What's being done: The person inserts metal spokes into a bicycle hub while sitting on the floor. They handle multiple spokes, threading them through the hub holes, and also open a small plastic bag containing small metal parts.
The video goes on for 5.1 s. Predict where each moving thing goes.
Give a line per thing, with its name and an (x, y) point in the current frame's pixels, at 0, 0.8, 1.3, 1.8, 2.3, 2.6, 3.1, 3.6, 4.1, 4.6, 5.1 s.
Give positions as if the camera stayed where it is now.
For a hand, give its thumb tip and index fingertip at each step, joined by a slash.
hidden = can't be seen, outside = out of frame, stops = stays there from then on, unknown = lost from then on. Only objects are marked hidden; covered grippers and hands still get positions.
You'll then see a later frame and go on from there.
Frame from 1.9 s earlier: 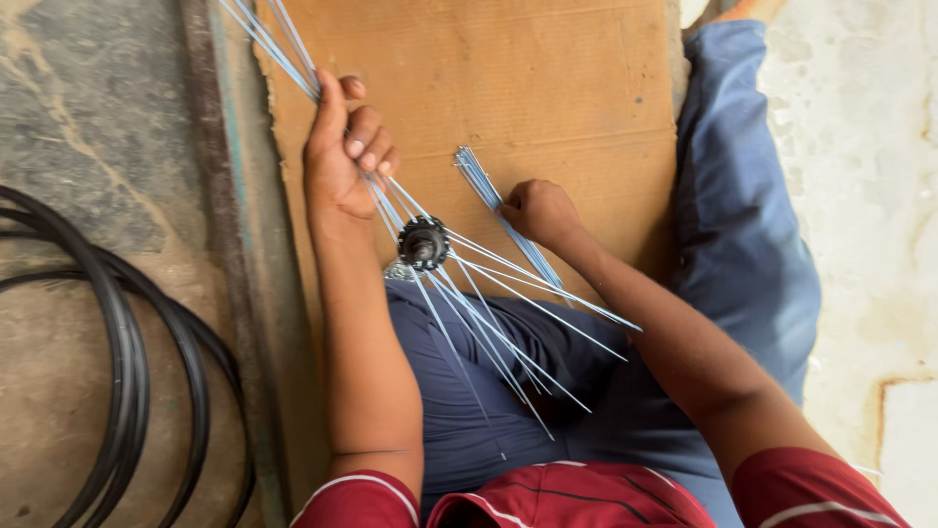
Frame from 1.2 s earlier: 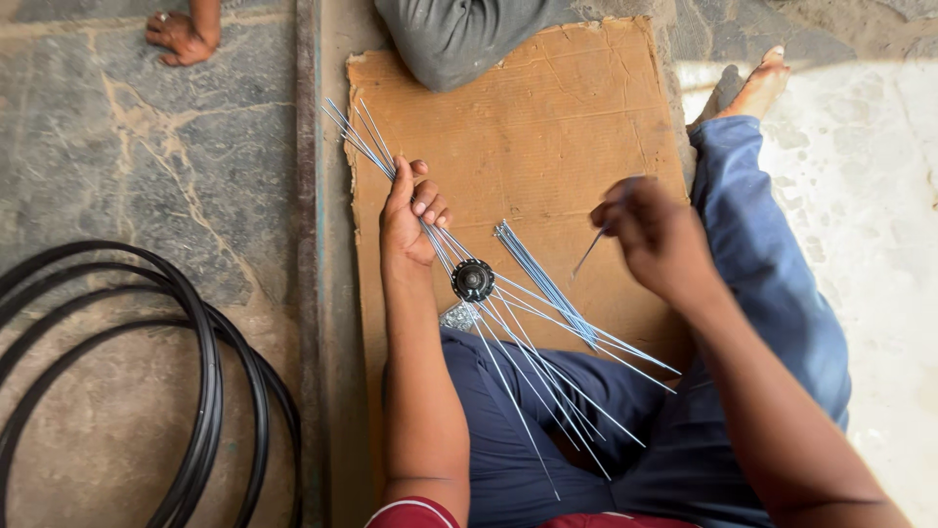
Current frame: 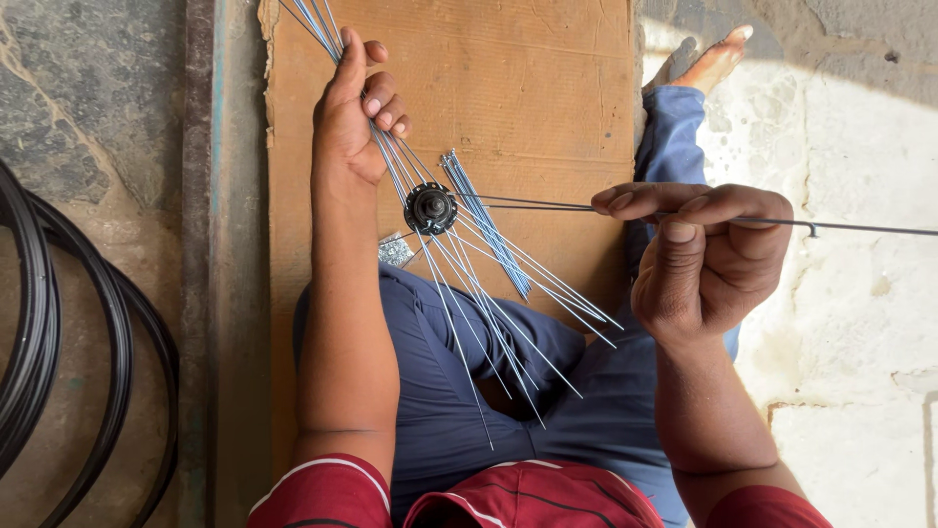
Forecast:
black bicycle hub with spokes: (429, 208) (435, 211) (436, 211) (424, 238) (430, 271) (449, 246) (461, 218) (440, 242) (434, 215) (432, 204) (420, 236)
pair of metal spokes: (689, 217) (575, 230) (539, 228) hidden hidden hidden hidden hidden hidden hidden hidden
left hand: (340, 33)/(376, 57) (345, 33)/(385, 61) (347, 36)/(387, 62) (324, 28)/(367, 54) (321, 45)/(376, 84) (340, 34)/(394, 77) (314, 57)/(362, 83) (200, 149)/(275, 146) (232, 10)/(299, 43) (288, 72)/(346, 97) (147, 45)/(204, 72)
right hand: (684, 209)/(697, 205) (529, 222)/(531, 220) (513, 227)/(492, 214) (505, 220)/(480, 180) (505, 257)/(476, 232) (482, 248)/(420, 247) (511, 183)/(440, 221) (555, 252)/(448, 286) (497, 306)/(490, 299) (495, 304)/(492, 302) (501, 323)/(501, 317)

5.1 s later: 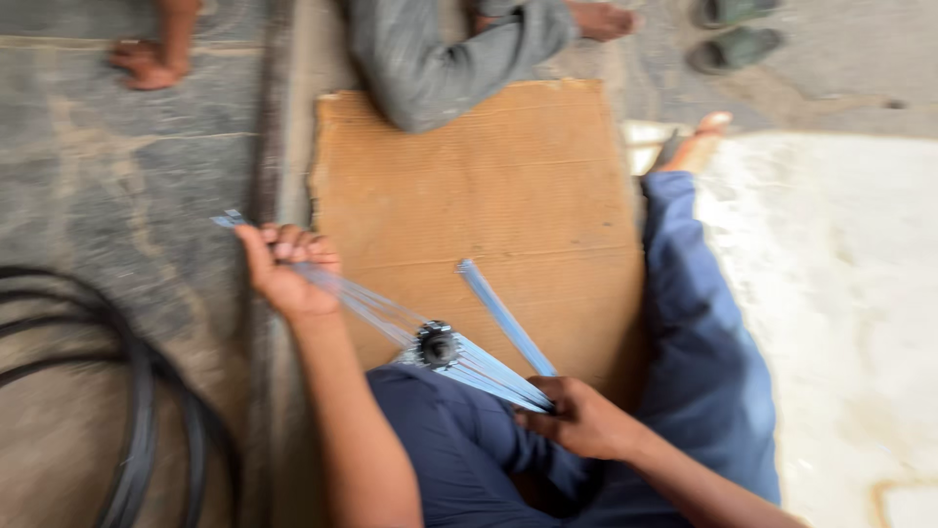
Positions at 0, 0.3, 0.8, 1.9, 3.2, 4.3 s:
black bicycle hub with spokes: (435, 345) (457, 333) (444, 325) (409, 332) (405, 333) (399, 341)
left hand: (237, 232)/(271, 243) (311, 210)/(334, 223) (322, 207)/(354, 228) (286, 214)/(317, 233) (278, 217)/(312, 233) (279, 219)/(312, 235)
right hand: (521, 423)/(522, 416) (523, 421)/(524, 419) (508, 422)/(509, 417) (505, 299)/(516, 267) (545, 251)/(609, 146) (878, 274)/(828, 274)

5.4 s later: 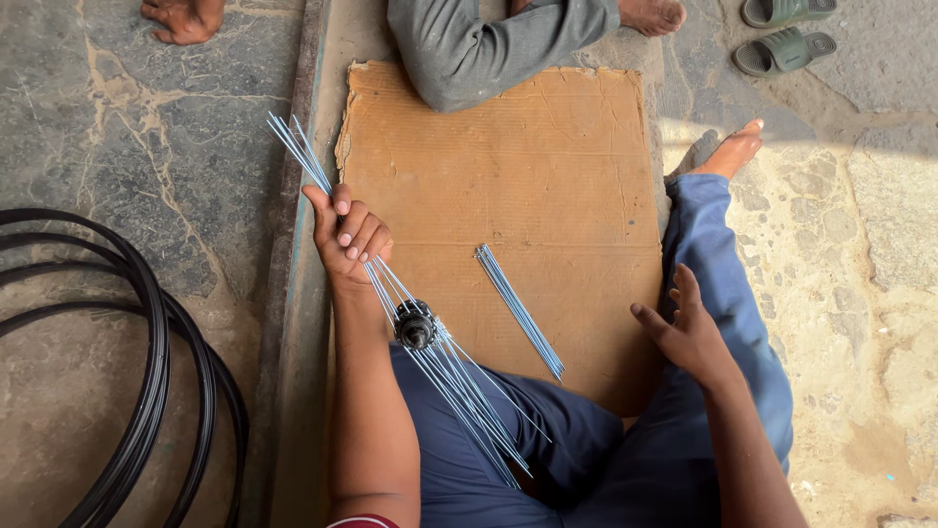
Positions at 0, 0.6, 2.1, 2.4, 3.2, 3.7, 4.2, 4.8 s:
black bicycle hub with spokes: (415, 324) (416, 321) (421, 329) (423, 327) (428, 327) (429, 327) (434, 319) (443, 292)
small bunch of metal spokes: hidden hidden hidden hidden hidden hidden (588, 244) (548, 224)
left hand: (306, 193)/(339, 212) (318, 190)/(349, 208) (319, 196)/(351, 215) (316, 194)/(349, 212) (302, 209)/(336, 217) (307, 202)/(338, 207) (308, 204)/(334, 204) (339, 190)/(343, 211)
right hand: (637, 305)/(686, 264) (663, 207)/(598, 192) outside/(247, 518) outside/(255, 519) (578, 250)/(587, 227) (522, 313)/(529, 313) (592, 237)/(593, 213) (512, 243)/(516, 241)

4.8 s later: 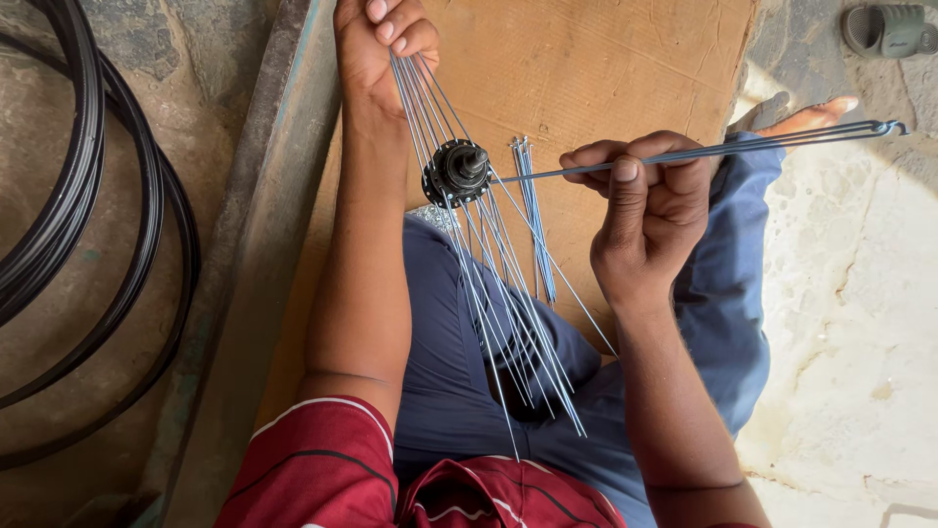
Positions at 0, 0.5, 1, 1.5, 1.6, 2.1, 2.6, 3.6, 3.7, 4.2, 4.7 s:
black bicycle hub with spokes: (457, 172) (462, 174) (462, 181) (465, 183) (463, 181) (469, 184) (496, 170) (506, 196) (515, 205) (588, 240) (516, 204)
small bunch of metal spokes: (689, 153) (670, 147) (647, 135) (540, 182) (622, 162) (644, 156) (747, 265) hidden hidden hidden hidden
left hand: outside/(366, 4) outside/(371, 6) outside/(377, 1) outside outside outside outside outside outside outside outside
right hand: (626, 157)/(627, 157) (585, 158)/(595, 149) (577, 146)/(585, 141) (543, 198)/(544, 185) (583, 188)/(581, 190) (578, 174)/(575, 162) (716, 250)/(705, 247) (565, 266)/(628, 159) (615, 259)/(646, 171) (630, 247)/(614, 214) (536, 321)/(518, 315)

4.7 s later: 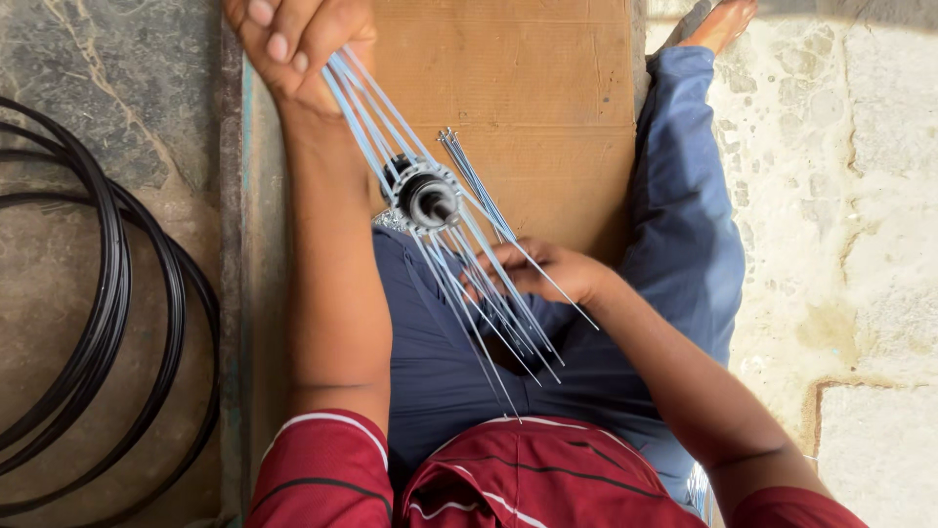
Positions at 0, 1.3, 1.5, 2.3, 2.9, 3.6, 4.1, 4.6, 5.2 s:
black bicycle hub with spokes: (422, 194) hidden hidden (397, 169) (386, 170) (394, 147) (392, 141) (386, 162) (472, 188)
single metal spoke: hidden (570, 181) (523, 169) hidden hidden hidden hidden hidden hidden
single metal spoke: hidden hidden hidden hidden (535, 147) (490, 187) (467, 175) hidden hidden
right hand: (494, 290)/(477, 290) (595, 178)/(616, 172) (516, 170)/(543, 160) (549, 101)/(549, 100) (536, 144)/(532, 145) (459, 183)/(483, 166) (423, 176)/(433, 154) (495, 163)/(500, 115) (514, 212)/(428, 267)

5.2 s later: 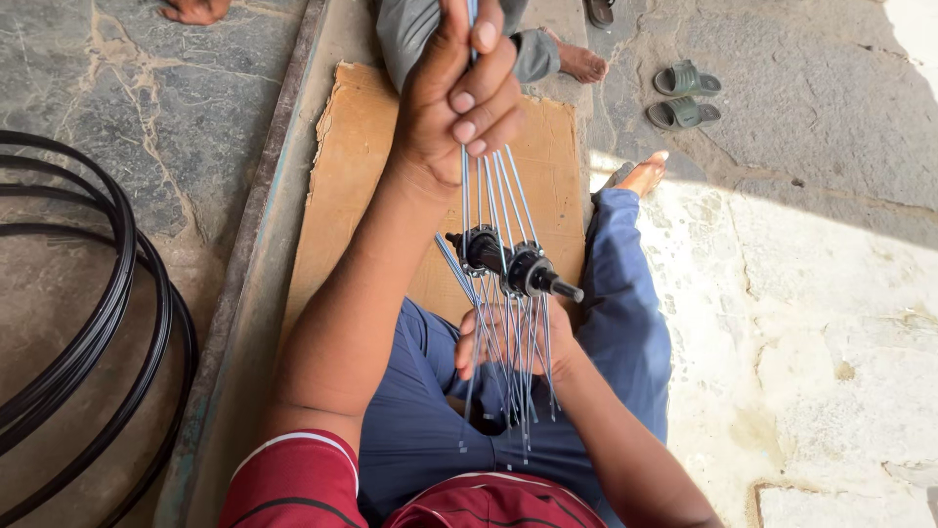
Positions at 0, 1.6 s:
black bicycle hub with spokes: (504, 260) (538, 253)
left hand: (445, 4)/(475, 56) (306, 213)/(316, 230)
right hand: (530, 289)/(456, 337) (689, 230)/(684, 234)

